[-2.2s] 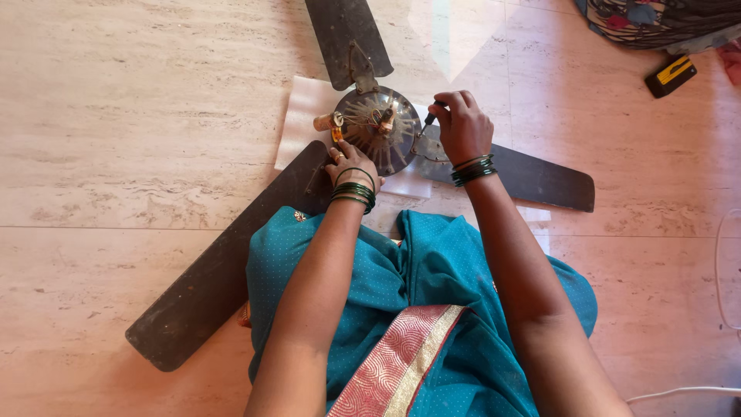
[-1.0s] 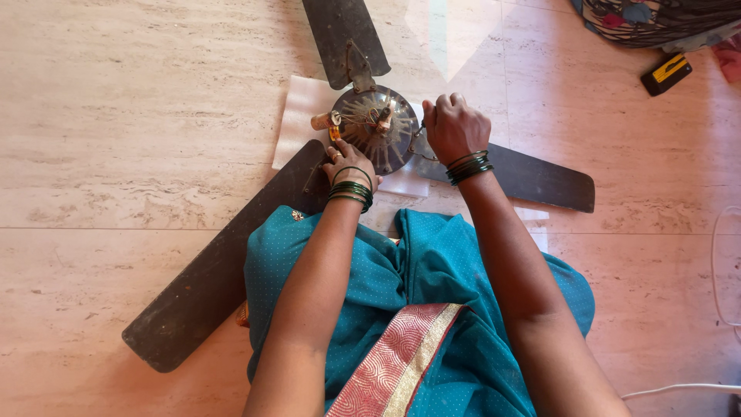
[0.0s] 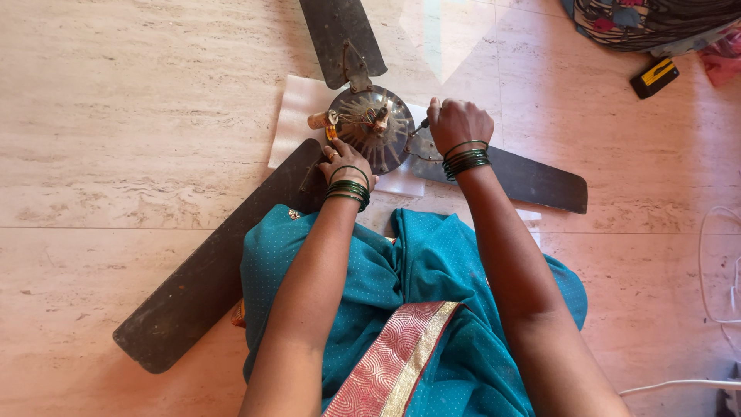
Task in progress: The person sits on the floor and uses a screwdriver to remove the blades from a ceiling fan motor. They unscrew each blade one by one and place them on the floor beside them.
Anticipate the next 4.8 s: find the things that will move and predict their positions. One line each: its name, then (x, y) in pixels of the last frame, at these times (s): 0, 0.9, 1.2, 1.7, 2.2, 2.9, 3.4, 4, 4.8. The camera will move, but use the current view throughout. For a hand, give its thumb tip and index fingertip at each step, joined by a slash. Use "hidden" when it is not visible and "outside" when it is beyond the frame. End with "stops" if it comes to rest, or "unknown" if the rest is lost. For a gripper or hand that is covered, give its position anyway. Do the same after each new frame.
black-handled screwdriver: (424, 124) (474, 185) (478, 189) (486, 206) (487, 205) (474, 214) (468, 217) (473, 218) (474, 199)
left hand: (377, 180)/(341, 142) (377, 172)/(342, 132) (375, 170)/(344, 131) (379, 189)/(362, 159) (388, 204)/(373, 183) (388, 208)/(377, 194) (394, 205)/(381, 192) (394, 201)/(380, 188) (372, 137)/(352, 125)
right hand: (435, 99)/(444, 129) (492, 195)/(495, 200) (493, 201)/(499, 200) (485, 206)/(493, 197) (484, 209)/(487, 199) (472, 219)/(473, 209) (466, 220)/(465, 210) (468, 222)/(467, 211) (473, 207)/(478, 191)

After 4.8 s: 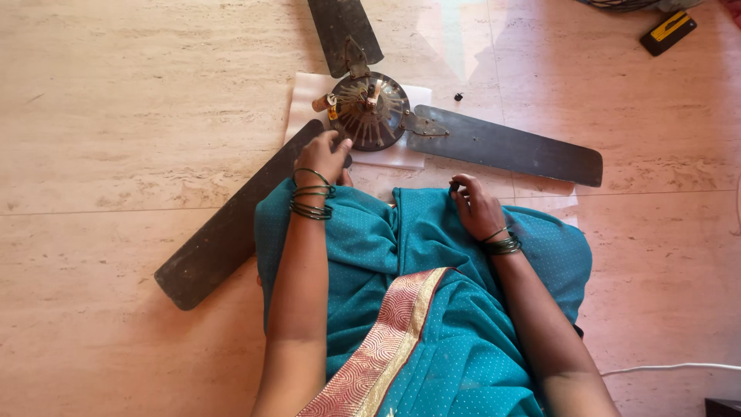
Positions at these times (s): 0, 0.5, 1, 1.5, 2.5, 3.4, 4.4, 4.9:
black-handled screwdriver: (454, 186) (426, 177) (357, 144) (352, 139) (341, 137) (338, 145) (350, 136) (359, 137)
left hand: (349, 141)/(334, 134) (338, 120)/(324, 113) (335, 115)/(322, 114) (334, 112)/(323, 112) (336, 113)/(322, 112) (337, 113)/(323, 112) (312, 120)/(295, 117) (344, 176)/(328, 174)
right hand: (454, 194)/(457, 178) (434, 182)/(437, 162) (361, 151)/(360, 135) (354, 145)/(352, 131) (340, 140)/(342, 133) (340, 149)/(339, 136) (367, 146)/(347, 141) (371, 146)/(360, 136)

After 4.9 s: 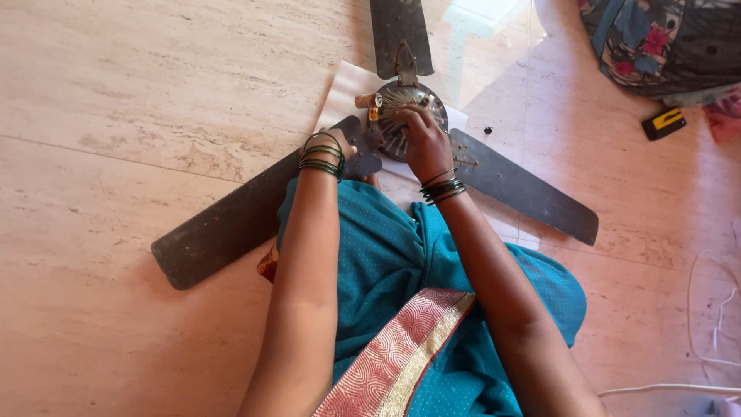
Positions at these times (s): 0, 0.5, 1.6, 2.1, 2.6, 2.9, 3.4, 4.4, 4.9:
black-handled screwdriver: (398, 115) (386, 129) (398, 126) (390, 128) (389, 126) (394, 129) (385, 129) (448, 197) (451, 196)
left hand: (356, 148)/(338, 140) (355, 155)/(341, 141) (360, 153)/(344, 141) (359, 154)/(343, 140) (358, 152)/(343, 140) (358, 151)/(342, 140) (358, 150)/(341, 140) (355, 128)/(359, 129) (363, 133)/(354, 121)
right hand: (407, 127)/(401, 114) (384, 133)/(386, 125) (396, 129)/(397, 120) (385, 132)/(388, 119) (390, 129)/(387, 124) (389, 129)/(391, 123) (381, 133)/(385, 122) (463, 202)/(467, 191) (460, 198)/(464, 188)

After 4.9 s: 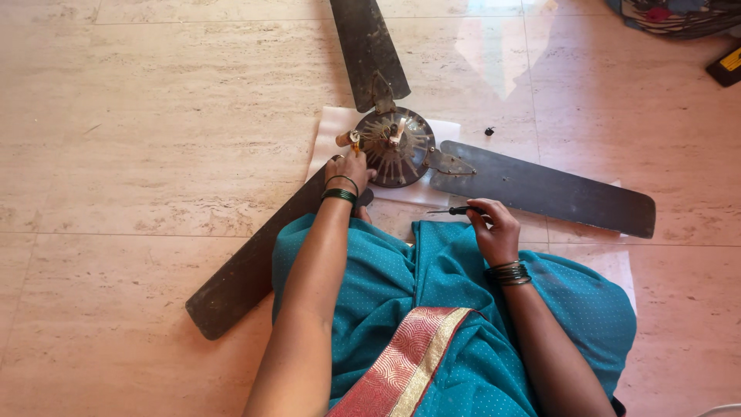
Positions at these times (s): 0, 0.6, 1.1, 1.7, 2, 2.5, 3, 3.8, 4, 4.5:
black-handled screwdriver: (459, 211) (459, 211) (464, 213) (461, 212) (459, 213) (455, 214) (450, 208) (374, 152) (369, 154) (363, 155)
left hand: (370, 172)/(360, 164) (363, 172)/(365, 168) (361, 175)/(365, 170) (366, 175)/(366, 163) (371, 170)/(367, 164) (372, 171)/(372, 165) (337, 133)/(340, 135) (330, 180)/(340, 173) (337, 184)/(348, 175) (343, 184)/(349, 183)
right hand: (469, 211)/(469, 200) (469, 211)/(470, 199) (471, 212)/(471, 203) (469, 213)/(469, 202) (467, 213)/(468, 202) (465, 213)/(466, 203) (461, 208)/(464, 197) (371, 158)/(371, 145) (368, 158)/(366, 145) (366, 158)/(361, 147)

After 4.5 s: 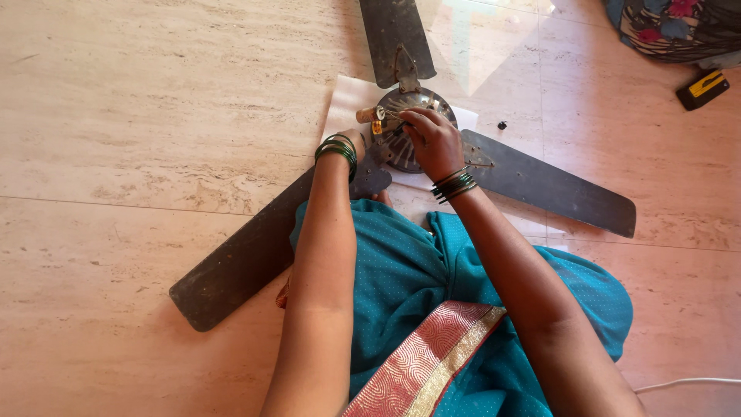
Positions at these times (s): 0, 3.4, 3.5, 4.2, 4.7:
black-handled screwdriver: (403, 122) (393, 136) stops
right hand: (406, 126)/(403, 112) (385, 141)/(397, 128) (384, 141)/(398, 130) (386, 137)/(389, 132) (393, 137)/(388, 128)

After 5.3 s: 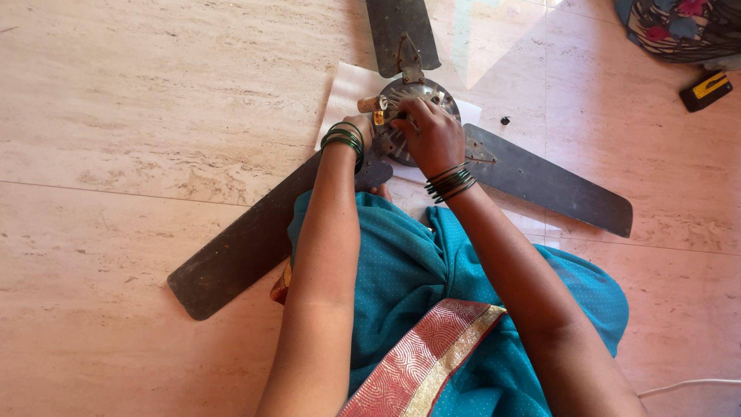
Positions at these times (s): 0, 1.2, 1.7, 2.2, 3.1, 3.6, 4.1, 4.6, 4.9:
black-handled screwdriver: (399, 116) (395, 118) (389, 132) (415, 159) (460, 205) (464, 213) (460, 214) stops
left hand: (366, 139)/(370, 136) (365, 141)/(372, 138) (363, 140)/(370, 135) (362, 137)/(370, 134) (376, 116)/(376, 118) (374, 123)/(364, 108) (378, 118)/(357, 115) (373, 126)/(356, 112) (378, 121)/(357, 119)
right hand: (397, 121)/(404, 110) (396, 126)/(391, 114) (390, 137)/(388, 133) (400, 194)/(406, 178) (464, 206)/(473, 194) (467, 214)/(474, 205) (459, 214)/(464, 206) stops

